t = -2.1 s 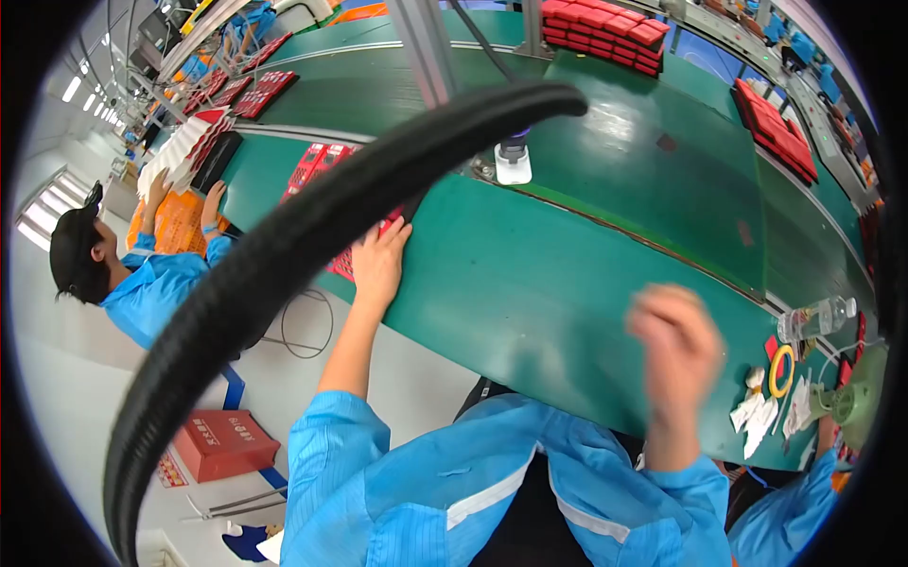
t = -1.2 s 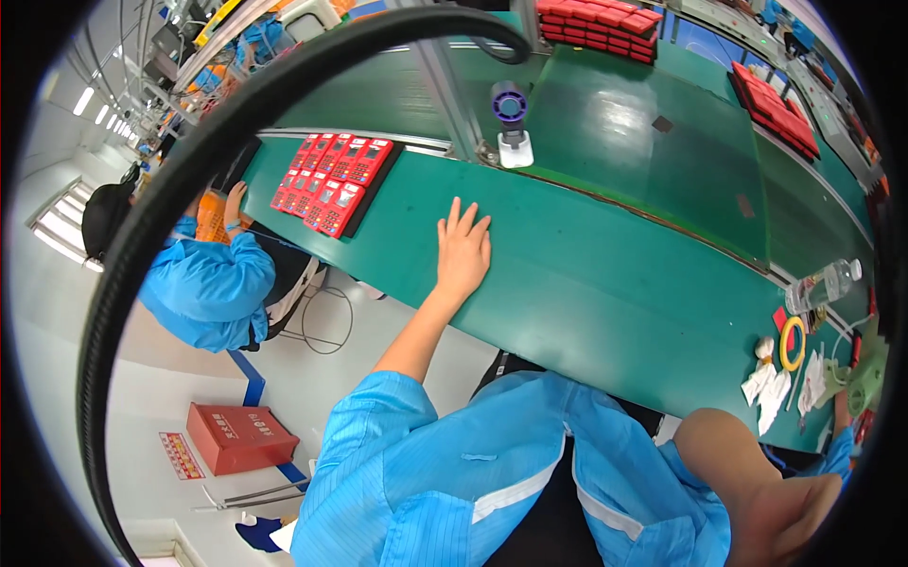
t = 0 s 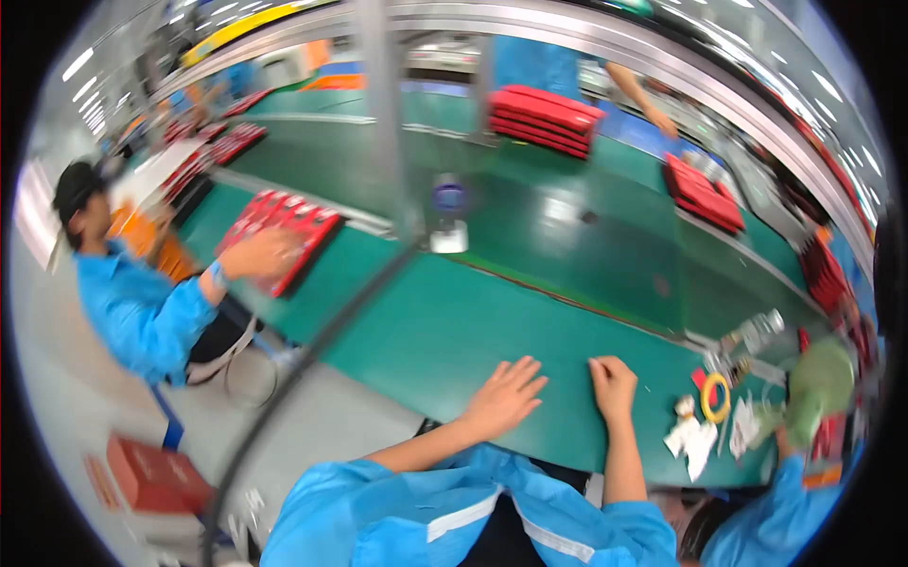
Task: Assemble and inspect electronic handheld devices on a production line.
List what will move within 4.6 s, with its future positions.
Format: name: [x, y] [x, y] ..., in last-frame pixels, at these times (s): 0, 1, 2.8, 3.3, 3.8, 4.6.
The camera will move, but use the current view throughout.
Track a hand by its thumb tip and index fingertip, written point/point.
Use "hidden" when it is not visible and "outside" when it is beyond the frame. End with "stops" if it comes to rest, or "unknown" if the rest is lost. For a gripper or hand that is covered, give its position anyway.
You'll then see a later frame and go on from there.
black foam tray: hidden [732, 206] [732, 206] [732, 206] [732, 206] [652, 236]
right hand: [594, 360]/[597, 364] [587, 364]/[588, 363] [587, 365]/[589, 364] [586, 366]/[589, 365] [587, 366]/[589, 365] [687, 294]/[691, 289]

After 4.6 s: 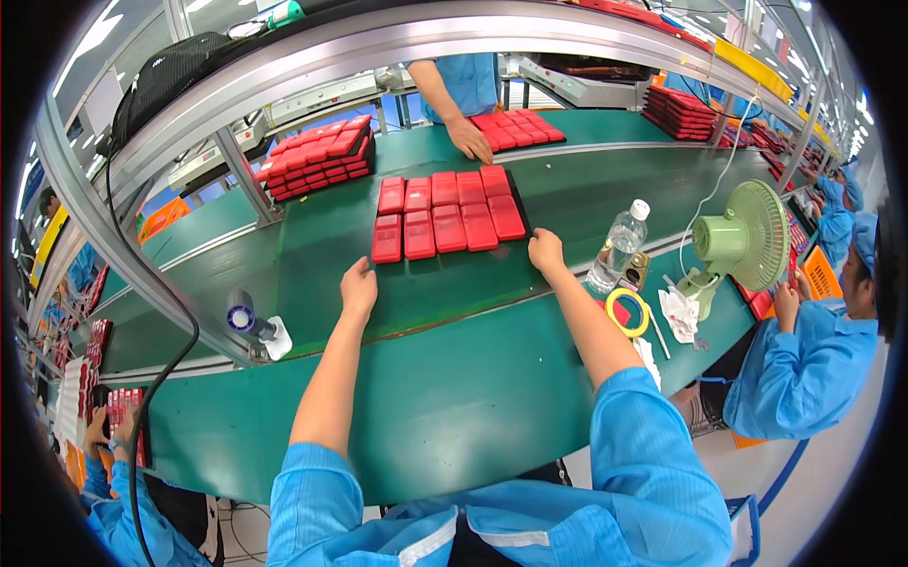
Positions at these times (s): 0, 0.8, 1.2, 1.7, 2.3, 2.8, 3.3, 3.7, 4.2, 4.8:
black foam tray: [448, 215] [439, 286] [450, 401] stops
red handheld payment terminal: [392, 196] [392, 196] [392, 196] [392, 196] [385, 372] [396, 371] [375, 379] [363, 374] stops
red handheld payment terminal: [417, 194] [417, 194] [417, 194] [417, 194] [417, 194] [417, 194] [417, 194] [422, 379] [410, 369] [402, 385]
left hand: [369, 269]/[360, 254] [342, 315]/[342, 327] [354, 457]/[352, 461] [382, 411]/[345, 388] [390, 407]/[344, 374] [384, 412]/[344, 368] [336, 396]/[361, 380] [346, 393]/[349, 376] [334, 375]/[346, 362] [354, 380]/[405, 372]
right hand: [532, 235]/[534, 225] [531, 318]/[537, 302] [571, 428]/[571, 414] [427, 348]/[412, 328] [403, 354]/[375, 330] [402, 342]/[387, 325] [388, 315]/[375, 321] [429, 404]/[397, 341] [412, 408]/[378, 323] [404, 446]/[410, 327]

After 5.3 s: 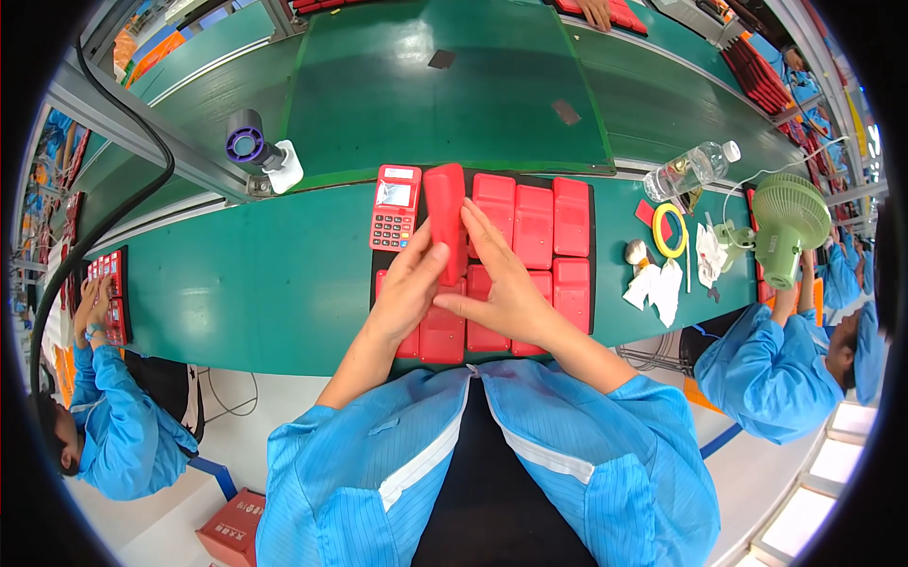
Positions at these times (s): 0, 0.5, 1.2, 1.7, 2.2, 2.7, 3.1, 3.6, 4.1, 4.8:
red handheld payment terminal: [492, 213] [492, 213] [491, 216] [475, 239] [493, 229] [486, 208] stops
left hand: [434, 239]/[446, 210] [440, 267]/[424, 211] [411, 244]/[381, 203] [429, 236]/[482, 235] [487, 287]/[463, 215] [472, 256]/[460, 214] [471, 257]/[462, 218] [465, 228]/[509, 229] [498, 254]/[506, 222] [508, 280]/[513, 235]
right hand: [443, 299]/[470, 201] [454, 249]/[455, 214] [492, 258]/[486, 166] [465, 299]/[507, 175] [497, 253]/[498, 214] [518, 221]/[523, 205] [535, 263]/[532, 183] [499, 293]/[535, 177] [502, 293]/[543, 213] [544, 229]/[548, 215]

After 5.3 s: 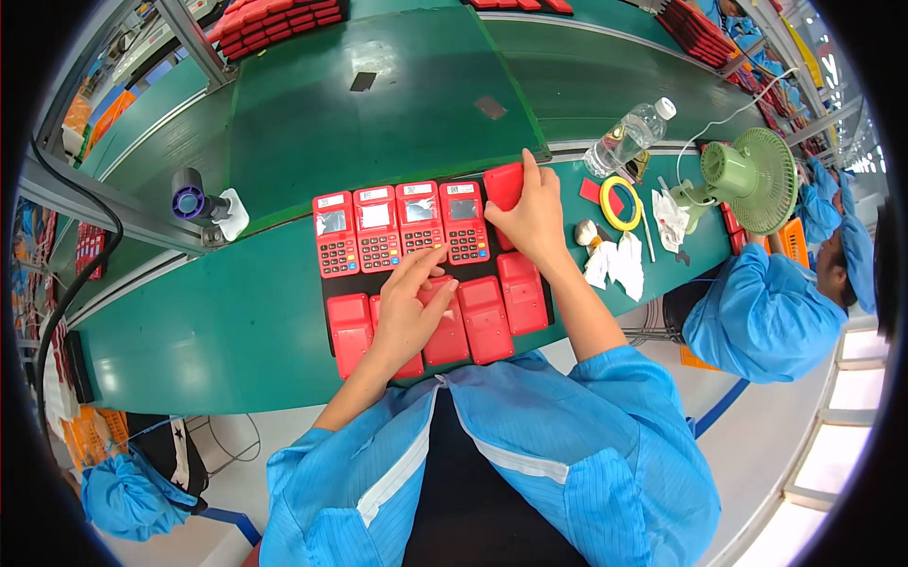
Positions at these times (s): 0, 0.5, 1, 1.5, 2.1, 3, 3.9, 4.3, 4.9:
red handheld payment terminal: [506, 198] [454, 252] [442, 253] [465, 240] [510, 211] stops
red handheld payment terminal: [522, 293] [522, 293] [522, 293] [522, 293] [522, 293] [542, 308] [496, 301] [542, 310] [530, 293]
left hand: [450, 284]/[450, 244] [406, 248]/[453, 235] [400, 240]/[463, 237] [457, 258]/[448, 218] [419, 292]/[418, 259] [463, 322]/[471, 296] [442, 280]/[499, 280] [515, 339]/[509, 291] [469, 386]/[470, 379]
right hand: [491, 203]/[528, 154] [446, 251]/[478, 182] [485, 230]/[471, 191] [465, 282]/[472, 221] [523, 230]/[536, 208] [516, 333]/[538, 252] [496, 360]/[539, 281] [528, 337]/[548, 292] [499, 348]/[501, 277]

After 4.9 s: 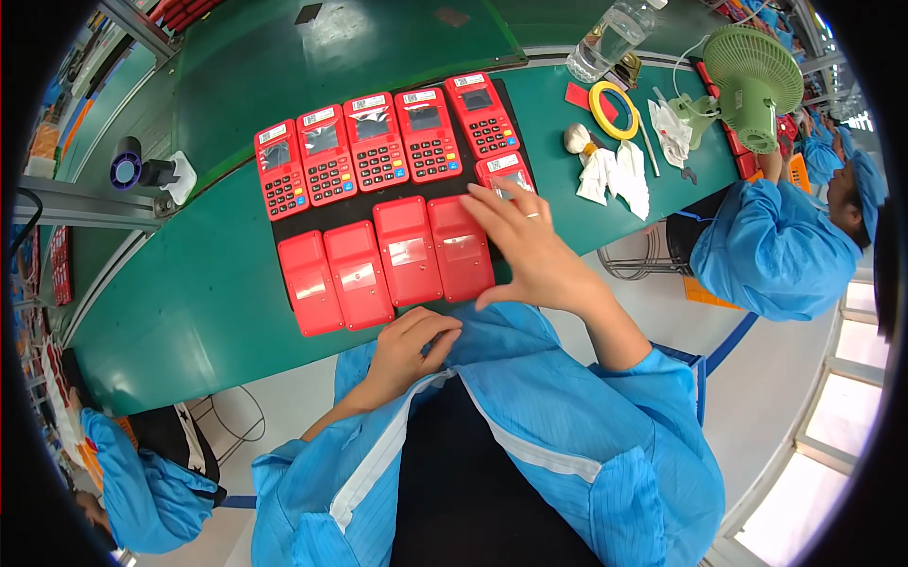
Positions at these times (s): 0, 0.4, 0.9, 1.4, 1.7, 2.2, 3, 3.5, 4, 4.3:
red handheld payment terminal: [460, 248] [466, 242] [443, 254] [438, 239] [443, 241] [460, 252] [469, 248] [476, 257] [463, 228] [461, 220]
red handheld payment terminal: [407, 251] [407, 251] [407, 251] [407, 251] [407, 251] [407, 251] [407, 251] [407, 251] [407, 251] [389, 267]
left hand: [454, 331]/[454, 322] [416, 293]/[427, 280] [390, 247]/[461, 242] [427, 246]/[444, 218] [441, 255]/[433, 218] [464, 280]/[454, 230] [480, 303]/[438, 217] [479, 314]/[449, 224] [438, 339]/[434, 297] [395, 322]/[391, 287]
right hand: [486, 281]/[478, 192] [472, 295]/[456, 187] [453, 326]/[497, 168] [459, 320]/[455, 213] [453, 312]/[453, 227] [463, 276]/[485, 209] [490, 249]/[479, 225] [503, 240]/[476, 258] [471, 222]/[487, 196] [429, 303]/[389, 211]

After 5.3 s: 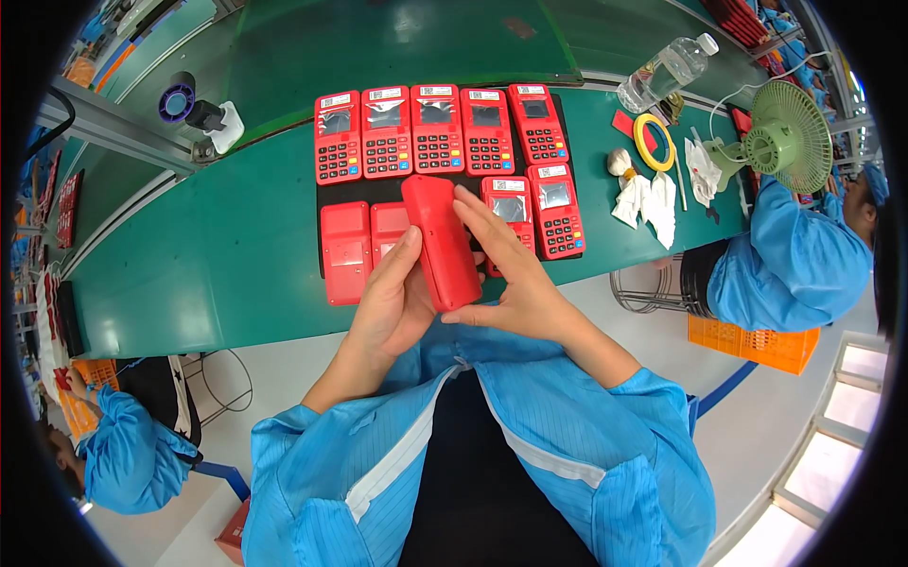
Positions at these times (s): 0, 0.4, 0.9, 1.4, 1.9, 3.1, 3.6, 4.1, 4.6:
red handheld payment terminal: [441, 242] [438, 238] [454, 243] [443, 222] [435, 214] stops
red handheld payment terminal: [389, 234] [389, 234] [389, 234] [389, 234] [392, 249] [390, 263] [403, 244] [399, 227] [396, 227]
left hand: [407, 224]/[443, 209] [426, 229]/[394, 182] [378, 228]/[398, 199] [404, 326]/[403, 317] [352, 296]/[367, 287] [343, 255]/[410, 235] [371, 263]/[385, 235] [381, 296]/[319, 241] [359, 308]/[293, 263]
right hand: [447, 322]/[455, 200] [458, 308]/[459, 234] [505, 249]/[472, 224] [463, 271]/[478, 210] [410, 298]/[372, 200] [415, 332]/[408, 232] [430, 314]/[419, 229] [427, 277]/[421, 227] [396, 269]/[394, 209]

